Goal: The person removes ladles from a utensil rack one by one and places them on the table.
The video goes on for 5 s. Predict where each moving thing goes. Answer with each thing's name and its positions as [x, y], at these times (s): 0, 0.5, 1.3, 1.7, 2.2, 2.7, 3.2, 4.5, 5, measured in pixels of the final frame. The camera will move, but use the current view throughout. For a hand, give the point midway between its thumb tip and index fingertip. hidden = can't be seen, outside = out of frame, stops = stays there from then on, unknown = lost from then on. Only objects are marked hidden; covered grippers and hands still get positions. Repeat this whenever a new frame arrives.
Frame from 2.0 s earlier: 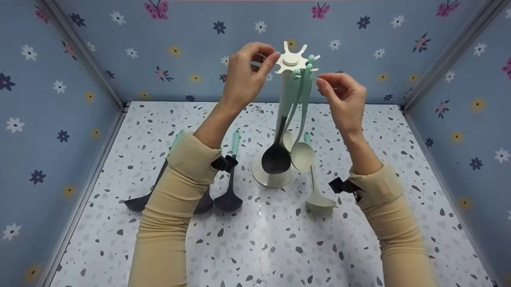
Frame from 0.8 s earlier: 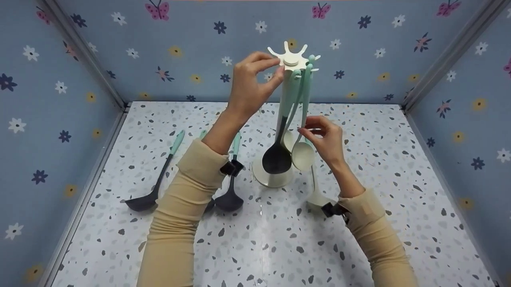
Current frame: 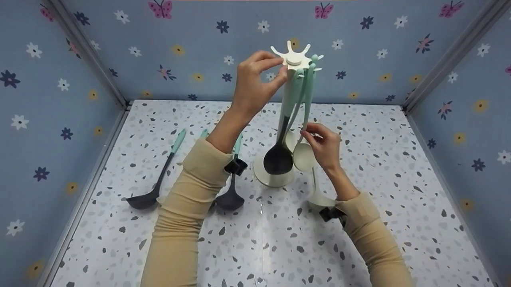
cream ladle with mint handle: [306, 123] [307, 122] [329, 127] [342, 134] [348, 143] [350, 155] [346, 165] [340, 173] [338, 173]
right hand: [297, 126] [300, 127] [319, 132] [333, 136] [340, 142] [343, 152] [340, 161] [335, 167] [334, 168]

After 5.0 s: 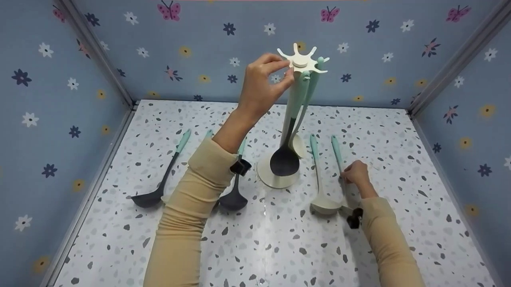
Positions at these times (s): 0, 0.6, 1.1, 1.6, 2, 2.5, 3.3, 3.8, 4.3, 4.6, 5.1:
black ladle with mint handle: [291, 125] [291, 125] [291, 125] [291, 125] [291, 125] [291, 125] [291, 126] [291, 129] [293, 131] [294, 131] [304, 135]
right hand: [338, 170] [338, 166] [327, 154] [314, 145] [298, 140] [285, 134] [282, 135] [282, 138] [283, 141] [283, 142] [292, 147]

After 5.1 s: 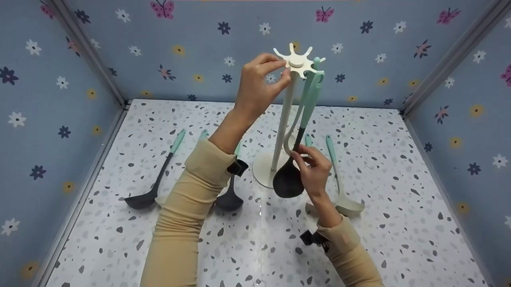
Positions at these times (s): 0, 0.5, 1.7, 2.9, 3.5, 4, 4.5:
black ladle with mint handle: [300, 136] [324, 138] [365, 152] [366, 168] [361, 173] stops
right hand: [287, 147] [313, 148] [357, 154] [361, 171] [358, 175] stops

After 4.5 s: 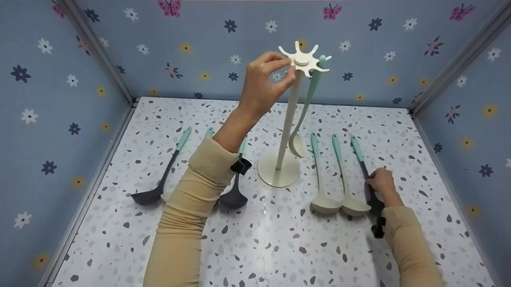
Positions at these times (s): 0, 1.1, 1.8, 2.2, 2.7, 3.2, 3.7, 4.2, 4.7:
cream ladle with mint handle: [304, 112] [304, 112] [304, 112] [304, 112] [304, 113] [305, 113] [306, 114] [311, 113] [326, 112]
right hand: [363, 177] [335, 146] [310, 127] [299, 119] [292, 118] [294, 119] [295, 120] [300, 120] [315, 118]

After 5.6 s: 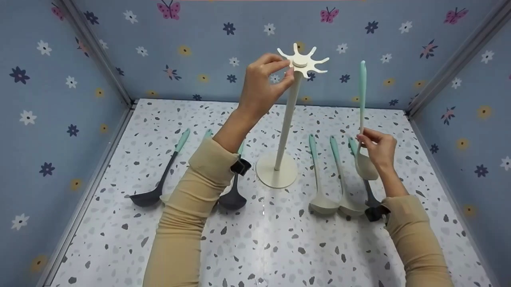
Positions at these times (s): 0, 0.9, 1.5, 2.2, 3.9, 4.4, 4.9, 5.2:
cream ladle with mint handle: [362, 124] [385, 146] [392, 156] [393, 168] [386, 177] stops
right hand: [353, 128] [378, 146] [386, 156] [387, 168] [387, 178] [386, 179] [383, 174] [376, 163]

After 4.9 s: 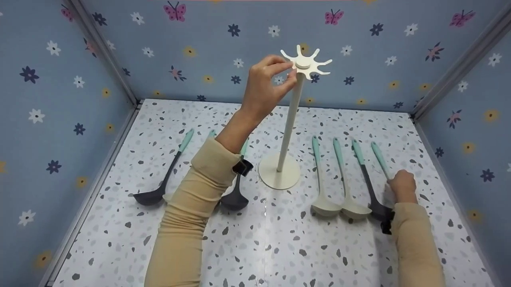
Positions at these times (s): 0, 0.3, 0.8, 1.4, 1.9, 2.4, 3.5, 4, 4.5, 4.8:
black ladle with mint handle: [238, 178] [238, 178] [238, 178] [238, 178] [238, 178] [238, 178] [238, 178] [238, 178] [247, 153] [268, 95]
cream ladle with mint handle: [319, 175] [319, 175] [319, 175] [319, 175] [319, 175] [319, 175] [319, 175] [319, 175] [312, 156] [324, 101]
left hand: [289, 65] [289, 65] [288, 64] [278, 67] [247, 105] [238, 133] unknown
right hand: [387, 177] [380, 166] [358, 150] [344, 145] [338, 145] [333, 149] [332, 153] [315, 162] [304, 153] [313, 110]

